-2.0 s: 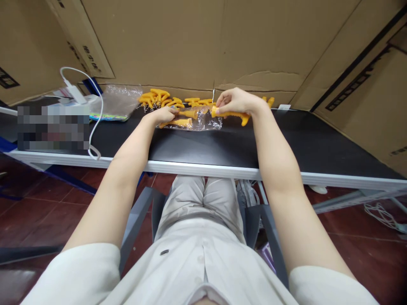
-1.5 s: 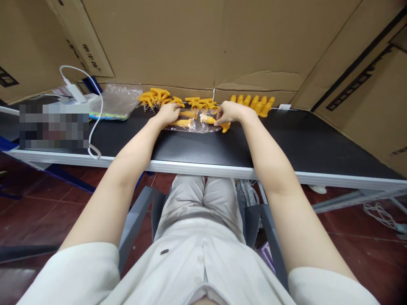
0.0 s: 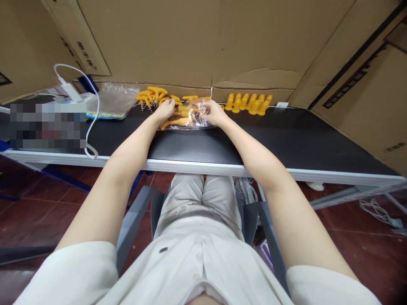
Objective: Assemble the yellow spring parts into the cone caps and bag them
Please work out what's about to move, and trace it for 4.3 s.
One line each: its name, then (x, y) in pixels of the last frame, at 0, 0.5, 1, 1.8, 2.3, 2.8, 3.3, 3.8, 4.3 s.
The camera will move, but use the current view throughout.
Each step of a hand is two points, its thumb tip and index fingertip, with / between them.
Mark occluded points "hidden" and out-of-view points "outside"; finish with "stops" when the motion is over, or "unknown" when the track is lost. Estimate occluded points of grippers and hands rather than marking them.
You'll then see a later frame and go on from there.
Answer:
assembled yellow corkscrew: hidden hidden hidden (211, 108) (214, 110) (223, 82) (228, 96) (223, 104) (211, 116)
left hand: (173, 99)/(177, 102) (174, 102)/(179, 104) (180, 107)/(182, 104) (178, 114)/(176, 105) (178, 115)/(178, 104) (179, 114)/(178, 104) (179, 114)/(178, 104) (179, 115)/(179, 104) (182, 117)/(183, 105)
right hand: (197, 117)/(193, 108) (198, 114)/(195, 110) (198, 119)/(187, 112) (217, 114)/(215, 109) (218, 112)/(212, 108) (213, 84)/(215, 75) (220, 101)/(221, 95) (214, 106)/(218, 100) (208, 122)/(207, 119)

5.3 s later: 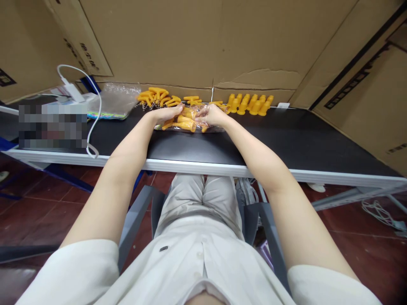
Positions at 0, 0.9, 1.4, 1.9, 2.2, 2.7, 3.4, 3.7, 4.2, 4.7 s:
clear plastic zip bag: (190, 120) (190, 118) (189, 118) (189, 119) (190, 120) (194, 122) (190, 121) (191, 119) (194, 121) (198, 128)
assembled yellow corkscrew: (220, 107) (221, 105) (221, 116) (210, 117) (209, 119) (203, 118) hidden hidden hidden hidden
left hand: (182, 107)/(185, 104) (175, 116)/(182, 105) (174, 115)/(182, 105) (176, 115)/(184, 104) (180, 114)/(186, 104) (195, 111)/(196, 109) (184, 102)/(186, 94) (181, 109)/(179, 101) (185, 116)/(188, 110) (192, 115)/(188, 111)
right hand: (194, 124)/(195, 120) (222, 108)/(221, 109) (226, 118)/(218, 114) (209, 121)/(209, 121) (210, 125)/(212, 121) (199, 120)/(202, 116) (196, 119)/(193, 112) (203, 109)/(203, 108) (211, 115)/(215, 116) (215, 105)/(221, 110)

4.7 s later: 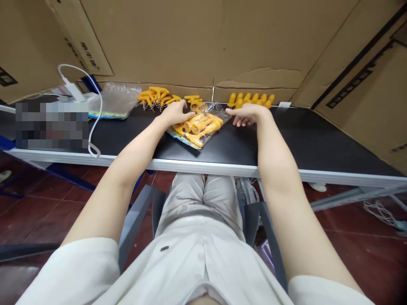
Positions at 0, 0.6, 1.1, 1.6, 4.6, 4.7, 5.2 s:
clear plastic zip bag: (198, 127) (199, 129) (199, 131) (199, 131) (288, 108) (286, 109) (293, 111)
left hand: (192, 115)/(188, 110) (190, 113)/(188, 112) (186, 115)/(188, 110) (182, 117)/(186, 116) (182, 114)/(186, 113) stops
right hand: (216, 104)/(221, 110) (219, 112)/(220, 114) (222, 115)/(217, 111) (218, 110)/(218, 115) (267, 112)/(282, 110) (268, 110)/(283, 109) (274, 110)/(290, 109)

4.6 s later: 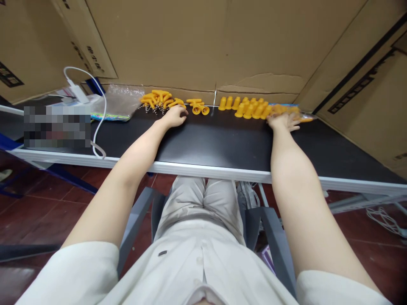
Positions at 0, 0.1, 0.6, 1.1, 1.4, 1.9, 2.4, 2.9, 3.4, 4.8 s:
yellow T-handle with metal spiral: hidden hidden hidden hidden hidden (157, 99) (167, 88) (188, 116) (193, 120) (194, 110)
yellow cone cap: (240, 111) (240, 111) (240, 111) (240, 111) (240, 111) (240, 111) (240, 111) (239, 112) (232, 112) (219, 111)
left hand: (183, 117)/(188, 116) (183, 118)/(187, 116) (182, 118)/(186, 116) (165, 110)/(159, 98) (164, 107)/(158, 96) (162, 102)/(165, 103) (172, 82)/(172, 84) (194, 107)/(190, 112) (195, 122)/(191, 121) (190, 114)/(194, 110)
right hand: (268, 117)/(284, 115) (269, 115)/(284, 114) (276, 115)/(292, 115) (278, 99)/(304, 85) (262, 96)/(280, 75) (248, 110)/(254, 89) (245, 113)/(249, 93) (238, 118)/(237, 103) (233, 112)/(233, 105) (220, 116)/(217, 110)

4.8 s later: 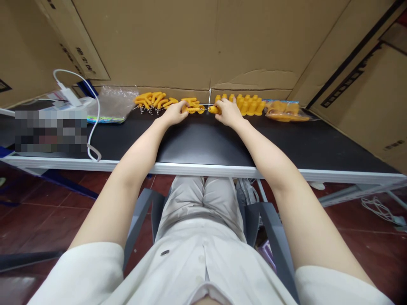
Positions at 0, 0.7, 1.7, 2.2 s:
right hand: (216, 114)/(213, 108) (210, 114)/(208, 107) (208, 108)/(215, 108) (208, 95)/(215, 109)

